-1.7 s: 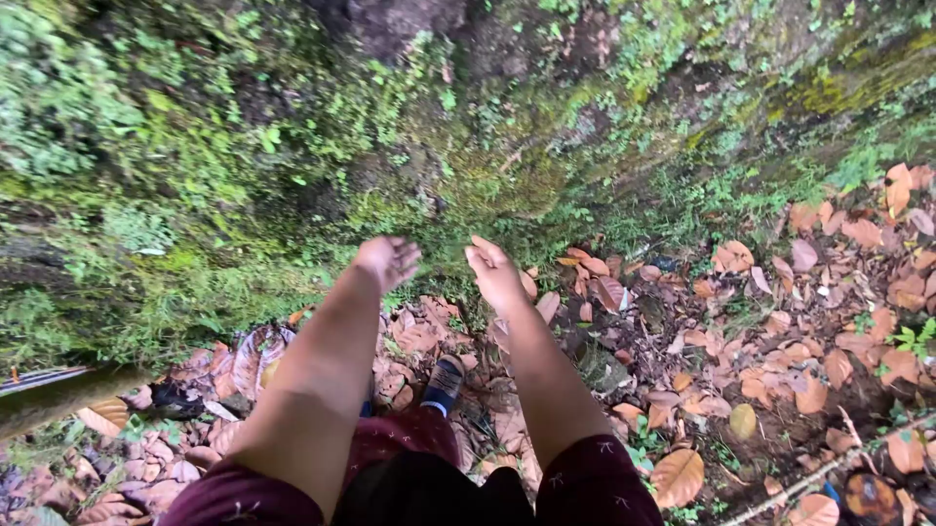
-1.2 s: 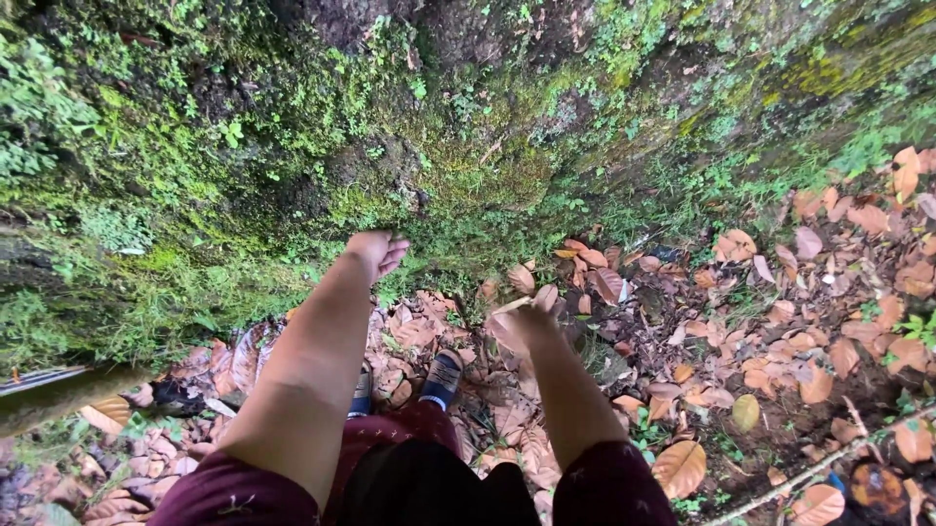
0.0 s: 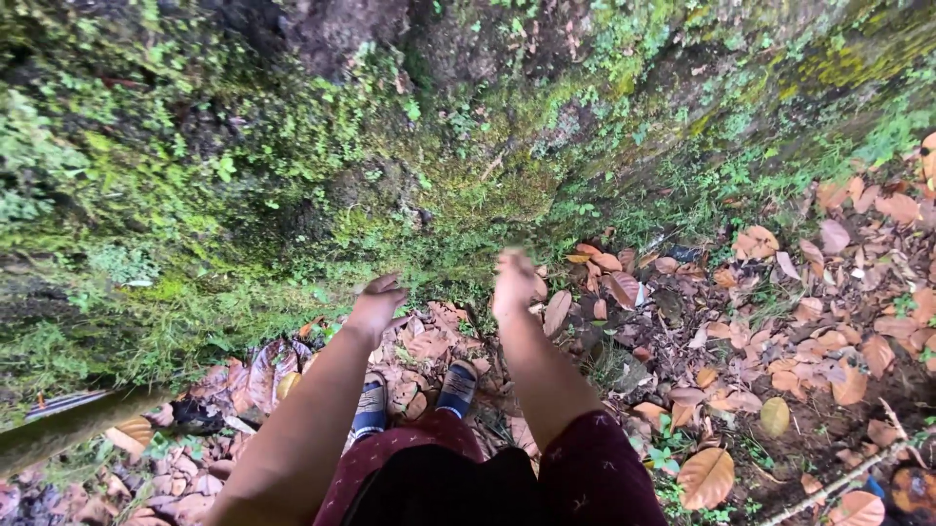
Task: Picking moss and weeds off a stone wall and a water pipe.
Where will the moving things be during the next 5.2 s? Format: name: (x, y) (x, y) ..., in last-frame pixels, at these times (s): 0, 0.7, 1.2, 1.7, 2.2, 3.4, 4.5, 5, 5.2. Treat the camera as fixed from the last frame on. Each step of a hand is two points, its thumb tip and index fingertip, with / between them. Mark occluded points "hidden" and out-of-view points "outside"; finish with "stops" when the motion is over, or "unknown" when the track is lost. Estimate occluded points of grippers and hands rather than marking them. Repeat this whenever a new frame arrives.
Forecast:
left hand: (402, 293)/(396, 275) (366, 301)/(371, 291) (354, 310)/(361, 300) (343, 308)/(350, 300) (337, 303)/(341, 291) (307, 309)/(301, 296) (305, 328)/(299, 317) (288, 338)/(287, 328) (288, 337)/(288, 330)
right hand: (522, 252)/(517, 247) (458, 247)/(453, 246) (431, 255)/(431, 264) (436, 236)/(422, 241) (410, 243)/(408, 258) (421, 242)/(408, 255) (351, 264)/(387, 266) (326, 300)/(329, 311) (328, 261)/(341, 275)

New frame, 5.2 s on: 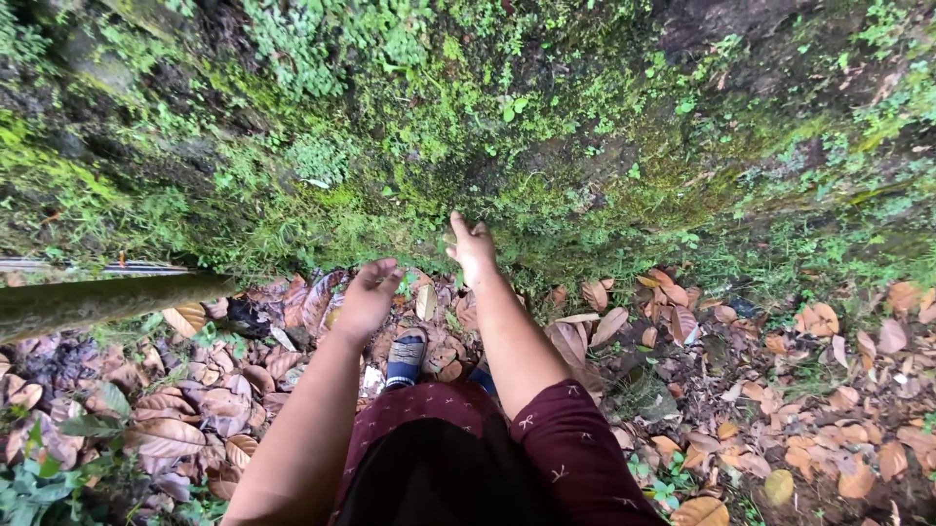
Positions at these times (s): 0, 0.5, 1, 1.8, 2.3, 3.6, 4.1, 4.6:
small tuft of green moss: hidden hidden hidden hidden (437, 252) (399, 235) (391, 267) (403, 250)
left hand: (401, 272)/(396, 264) (394, 274)/(390, 266) (386, 275)/(384, 266) (393, 276)/(391, 267) (385, 276)/(384, 268) (357, 282)/(354, 275) (352, 286)/(351, 278) (339, 285)/(340, 276)
right hand: (452, 211)/(456, 228) (465, 214)/(466, 220) (438, 229)/(442, 241) (452, 223)/(460, 230) (447, 228)/(447, 234) (401, 217)/(392, 221) (386, 241)/(379, 250) (398, 226)/(392, 233)

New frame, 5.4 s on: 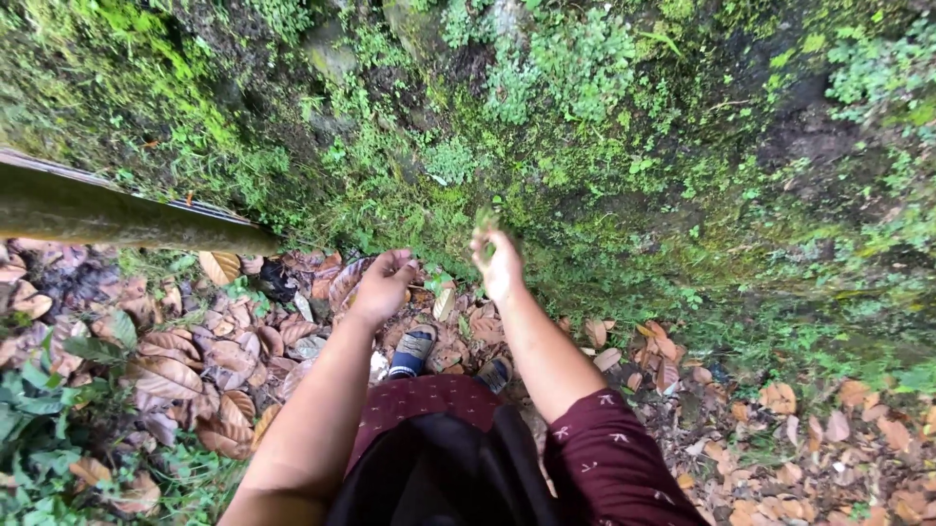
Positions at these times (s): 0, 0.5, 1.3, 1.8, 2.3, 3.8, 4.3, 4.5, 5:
small tuft of green moss: (484, 224) (489, 217) (445, 235) (430, 223) (427, 211) hidden hidden hidden hidden
left hand: (413, 265)/(410, 256) (408, 268)/(405, 257) (404, 273)/(400, 266) (389, 276)/(386, 269) (397, 271)/(392, 264) (654, 318)/(660, 321) outside outside outside
right hand: (481, 232)/(477, 228) (498, 214)/(488, 214) (447, 220)/(441, 225) (434, 216)/(425, 221) (430, 202)/(419, 212) (872, 515)/(871, 506) outside outside outside

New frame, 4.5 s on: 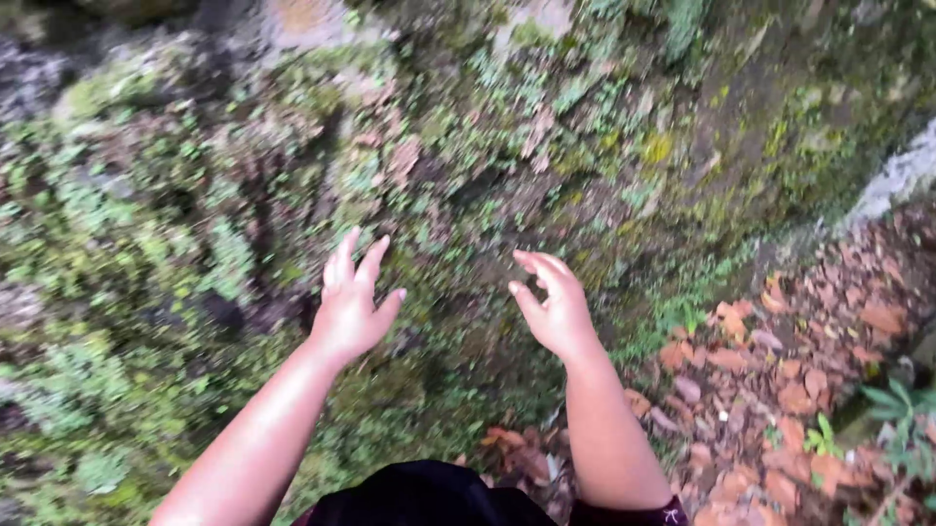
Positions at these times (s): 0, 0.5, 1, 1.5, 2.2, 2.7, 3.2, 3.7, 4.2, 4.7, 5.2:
left hand: (401, 296)/(381, 238) (443, 199)/(424, 130) (434, 194)/(419, 130) (433, 195)/(418, 131) (431, 195)/(416, 131) (432, 195)/(415, 132) (430, 194)/(414, 131) (428, 196)/(413, 132) (428, 196)/(413, 130) (430, 197)/(414, 131) (438, 207)/(433, 144)
right hand: (512, 290)/(516, 257) (509, 171)/(508, 143) (515, 159)/(512, 156) (502, 161)/(499, 156) (487, 179)/(487, 177) (472, 113)/(491, 106) (501, 96)/(502, 88) (496, 103)/(494, 101) (489, 113)/(489, 109) (473, 163)/(457, 152) (554, 157)/(556, 145)

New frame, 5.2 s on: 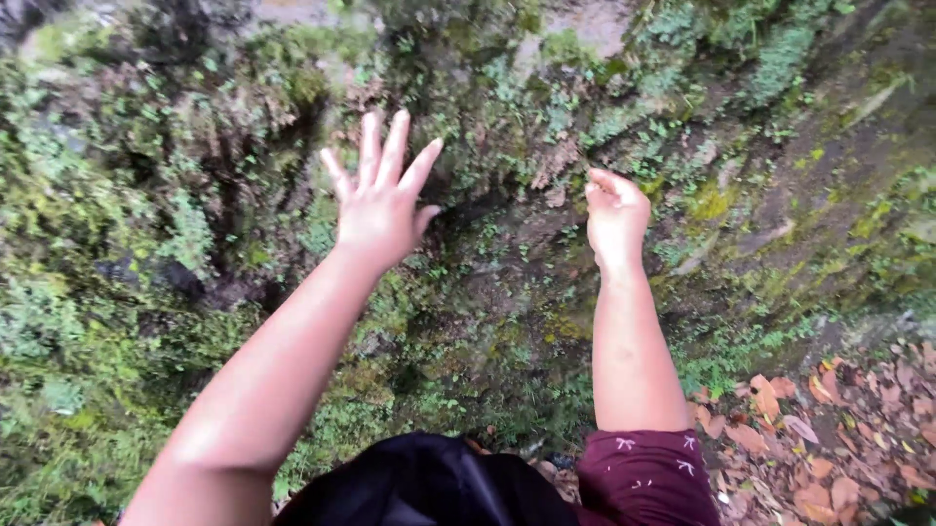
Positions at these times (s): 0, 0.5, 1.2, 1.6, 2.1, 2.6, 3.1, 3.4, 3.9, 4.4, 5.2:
left hand: (431, 216)/(436, 143) (436, 253)/(410, 199) (437, 268)/(410, 214) (402, 297)/(376, 243) (179, 455)/(142, 416) outside outside (11, 499)/(22, 497) (151, 435)/(116, 387) (116, 434)/(97, 382) (169, 435)/(157, 391)
right hand: (591, 180)/(597, 165) (576, 137)/(582, 125) (551, 183)/(555, 175) (575, 196)/(580, 195) (380, 304)/(378, 291) (193, 523)/(188, 477) (232, 410)/(236, 391) (278, 341)/(281, 329) (299, 279)/(302, 290) (353, 292)/(343, 298) (331, 282)/(318, 295)

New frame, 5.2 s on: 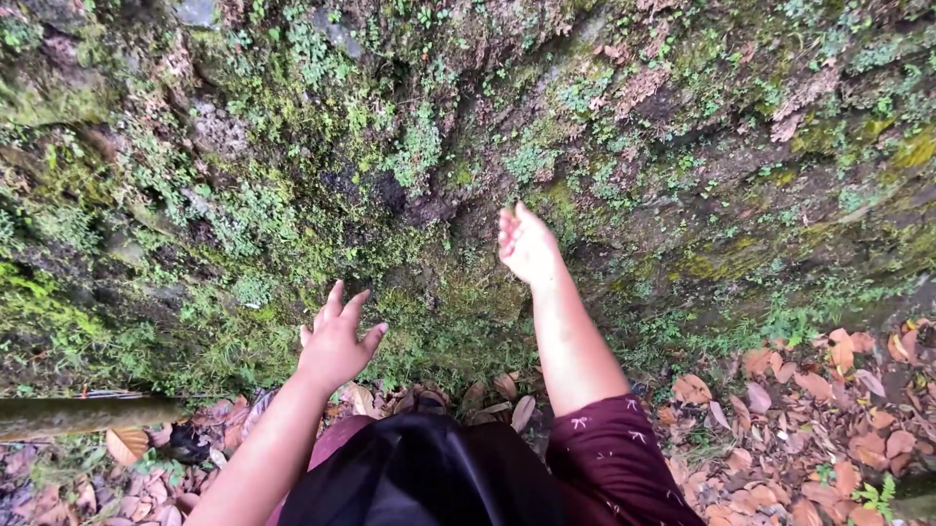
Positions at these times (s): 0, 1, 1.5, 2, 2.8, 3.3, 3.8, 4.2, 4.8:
left hand: (386, 329)/(365, 290) (390, 330)/(368, 295) (382, 336)/(361, 302) (382, 338)/(361, 306) (398, 335)/(378, 304) (411, 334)/(393, 306) (400, 346)/(378, 325) (412, 332)/(392, 309) (384, 343)/(358, 324)
right hand: (513, 202)/(499, 214) (504, 150)/(502, 131) (505, 158)/(503, 152) (435, 319)/(426, 293) (516, 223)/(509, 232) (466, 261)/(476, 257) (468, 250)/(474, 255) (446, 274)/(450, 276) (442, 254)/(446, 249)

